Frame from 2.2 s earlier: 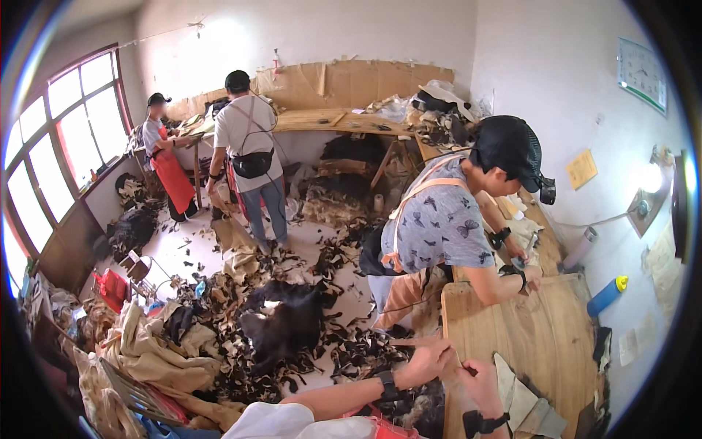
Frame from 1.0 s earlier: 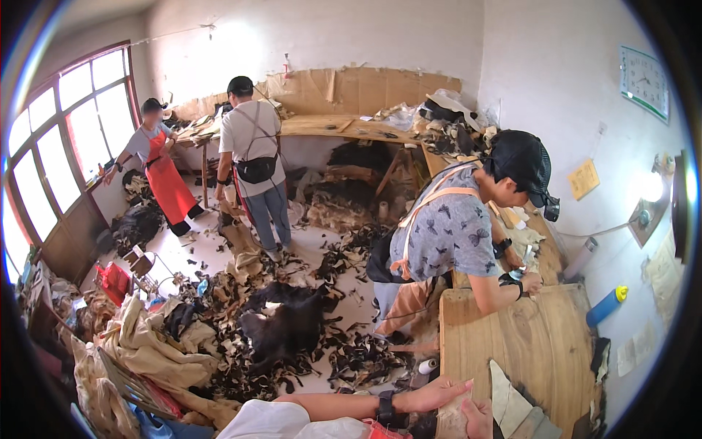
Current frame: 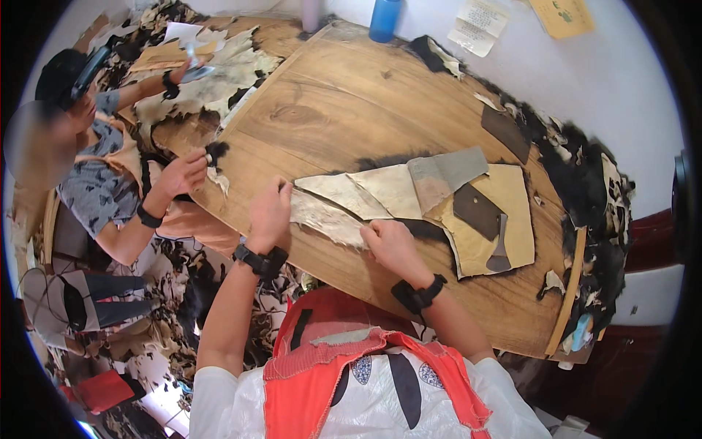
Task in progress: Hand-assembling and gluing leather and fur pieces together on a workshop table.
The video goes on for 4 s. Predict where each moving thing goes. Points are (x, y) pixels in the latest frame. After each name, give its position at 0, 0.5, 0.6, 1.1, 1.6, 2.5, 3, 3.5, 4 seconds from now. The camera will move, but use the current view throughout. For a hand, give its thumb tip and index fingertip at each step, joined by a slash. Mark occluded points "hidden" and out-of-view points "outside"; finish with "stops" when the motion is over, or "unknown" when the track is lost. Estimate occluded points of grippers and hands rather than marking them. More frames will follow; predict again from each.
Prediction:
small cream fur hide scrap: (327, 219) (324, 216) (325, 217) (323, 214) (331, 231) (333, 239) (330, 235) (335, 237) (333, 226)
yellow cardboard pattern template: (448, 203) (443, 183) (443, 181) (416, 174) (400, 180) (406, 187) (406, 185) (412, 187) (421, 184)
left hand: (291, 185)/(286, 188) (330, 253)/(332, 210) (330, 255)/(332, 213) (300, 241)/(303, 223) (286, 215)/(284, 196) (288, 205)/(292, 190) (290, 228)/(290, 212) (294, 212)/(295, 197) (294, 213)/(292, 192)
right hand: (363, 229)/(372, 242) (441, 195)/(451, 212) (434, 200)/(440, 212) (384, 211)/(376, 194) (366, 220)/(352, 207) (359, 226)/(344, 206) (360, 223)/(343, 206) (358, 225)/(340, 208) (384, 206)/(376, 190)

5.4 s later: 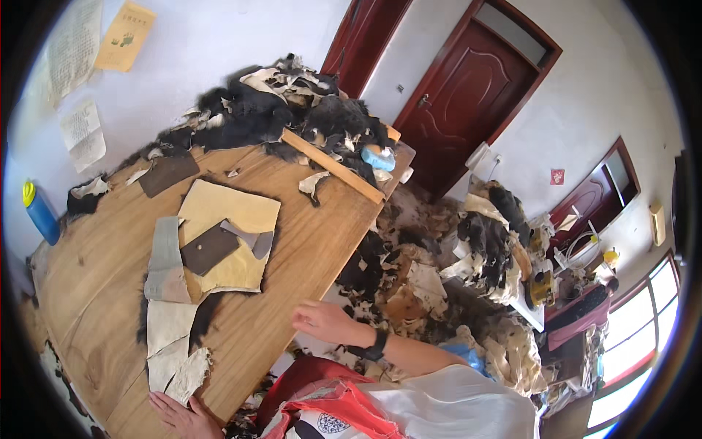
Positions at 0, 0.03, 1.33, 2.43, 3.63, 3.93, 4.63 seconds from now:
small cream fur hide scrap: (189, 376) (188, 376) (182, 390) (176, 411) (188, 390) (189, 389) (196, 396)
needle with white thread: hidden hidden (315, 198) (158, 395) (161, 393) (162, 392) (160, 402)
left hand: (193, 396)/(155, 390) (192, 396)/(155, 391) (223, 438)/(220, 428) (152, 412)/(146, 407) (165, 404)/(160, 402) stops
right hand: (293, 325)/(293, 321) (296, 330)/(295, 327) (293, 146)/(292, 146) (171, 401)/(157, 389) (155, 385)/(151, 386) (155, 388)/(151, 385) (163, 399)/(157, 398)

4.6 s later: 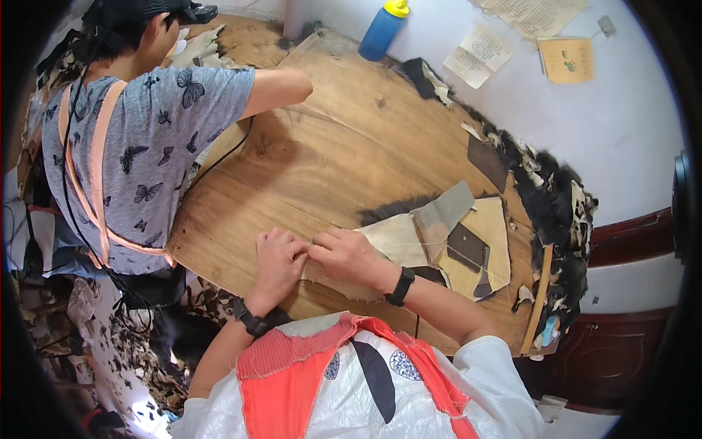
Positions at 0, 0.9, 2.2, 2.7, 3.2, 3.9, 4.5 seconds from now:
small cream fur hide scrap: (335, 284) (338, 276) (335, 269) (340, 275) (333, 281) (347, 275) (343, 277)
needle with white thread: (309, 251) (410, 295) (312, 283) (318, 284) (320, 275) (309, 274) (308, 301)
left hand: (305, 253)/(305, 251) (305, 251)/(305, 248) (308, 272)/(307, 271) (312, 250)/(306, 251) (314, 276)/(321, 273) (307, 267)/(313, 262) (310, 257)/(311, 254)
right hand: (319, 257)/(318, 251) (472, 282)/(469, 287) (327, 295)/(328, 297) (328, 300)/(335, 302) (332, 268)/(333, 274) (312, 307)/(314, 306) (311, 340)/(319, 336)

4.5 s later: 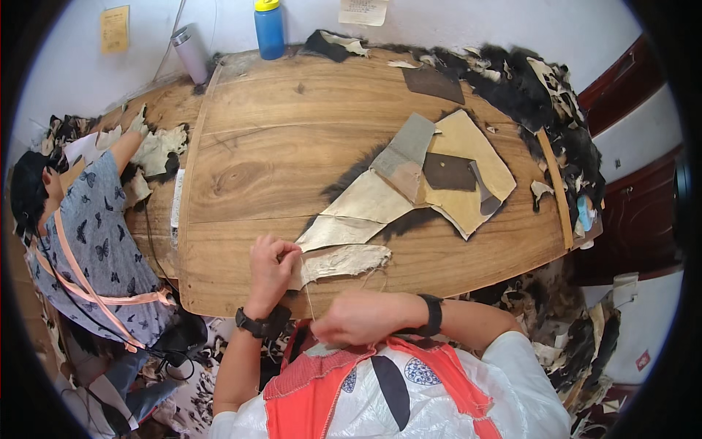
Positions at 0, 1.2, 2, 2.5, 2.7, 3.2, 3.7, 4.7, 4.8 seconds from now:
small cream fur hide scrap: (340, 261) (346, 259) (349, 255) stops
needle with white thread: (309, 299) (420, 266) (356, 246) (348, 240) (347, 244) (350, 239) (353, 240) (343, 240) (343, 240)
left hand: (295, 257)/(296, 253) (305, 260)/(308, 252) (340, 254)/(338, 243) (344, 250)/(340, 240) (344, 249)/(341, 242) (344, 247)/(343, 240) stops
right hand: (323, 336)/(333, 329) (417, 243)/(420, 238) (353, 255)/(354, 239) (353, 241)/(356, 237) (355, 243)/(358, 237) (354, 241)/(358, 236) (355, 231)/(355, 228) (355, 246)/(350, 240) (355, 247)/(351, 242)

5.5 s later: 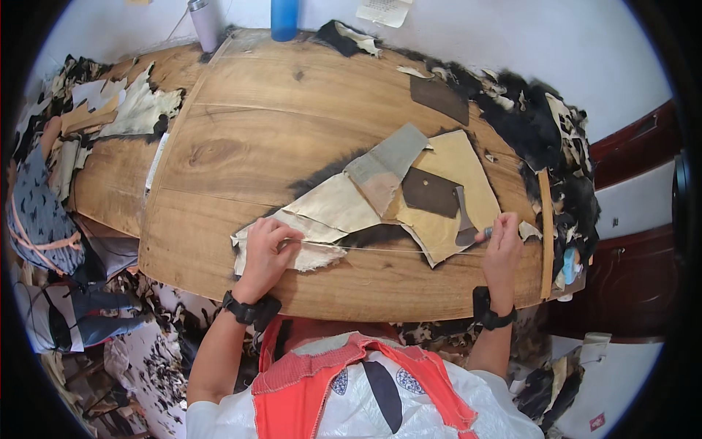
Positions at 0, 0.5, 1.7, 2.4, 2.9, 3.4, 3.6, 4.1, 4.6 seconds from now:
small cream fur hide scrap: (309, 256) (309, 255) (306, 254) (302, 248) (303, 255) (305, 253) (303, 257) (269, 255) (269, 255)
needle with white thread: (406, 251) (332, 253) (293, 294) (302, 266) (307, 290) (350, 299) (466, 302) (467, 277) (467, 251)
left hand: (294, 246)/(298, 238) (296, 247)/(297, 239) (296, 241)/(295, 238) (297, 274)/(301, 268) (296, 240)/(299, 238) (293, 239)/(296, 243) (298, 243)/(309, 225) (225, 258)/(218, 246) (240, 261)/(228, 251)
right hand: (490, 218)/(486, 223) (354, 271)/(359, 267) (289, 361)/(299, 359) (309, 275)/(308, 284) (320, 346)/(324, 346) (384, 337)/(391, 340) (499, 261)/(498, 261) (452, 220)/(456, 222) (228, 210)/(233, 170)

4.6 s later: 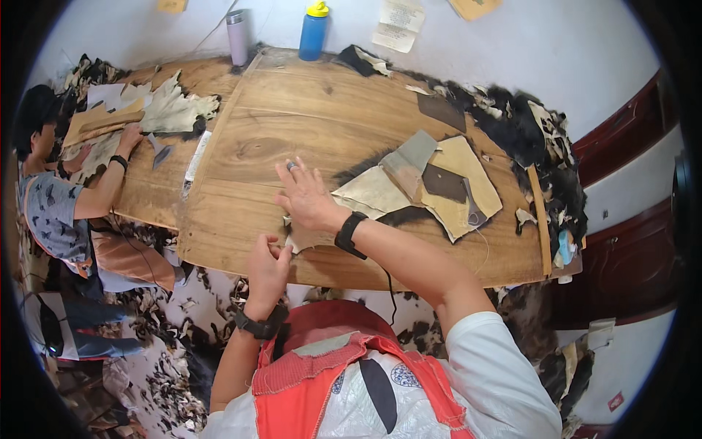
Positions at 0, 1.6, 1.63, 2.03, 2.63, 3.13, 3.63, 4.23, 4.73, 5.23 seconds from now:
small cream fur hide scrap: (305, 239) (305, 239) (305, 239) (344, 237) (345, 231) stops
yellow cardboard pattern template: (420, 181) (420, 181) (420, 181) (424, 172) (393, 184) (409, 182) (396, 187) stops
flared metal leather knife: (473, 206) (473, 206) (473, 206) (473, 206) (473, 206) (473, 206) (471, 192) (447, 155) (314, 205) (312, 213)
left hand: (288, 245)/(275, 237) (314, 267)/(313, 279) (317, 266)/(314, 273) (348, 254)/(330, 220) (319, 278)/(304, 245) (319, 269)/(309, 237) (307, 254)/(300, 234) (284, 232)/(279, 231) (290, 230)/(285, 230) (293, 230)/(290, 229)
right hand: (278, 199)/(282, 165) (286, 197)/(279, 172) (296, 188)/(292, 166) (413, 188)/(415, 184) (357, 227)/(347, 222) (361, 228)/(352, 218) (468, 200)/(469, 191) (446, 138)/(432, 143) (303, 214)/(298, 216) (300, 222)/(295, 218)

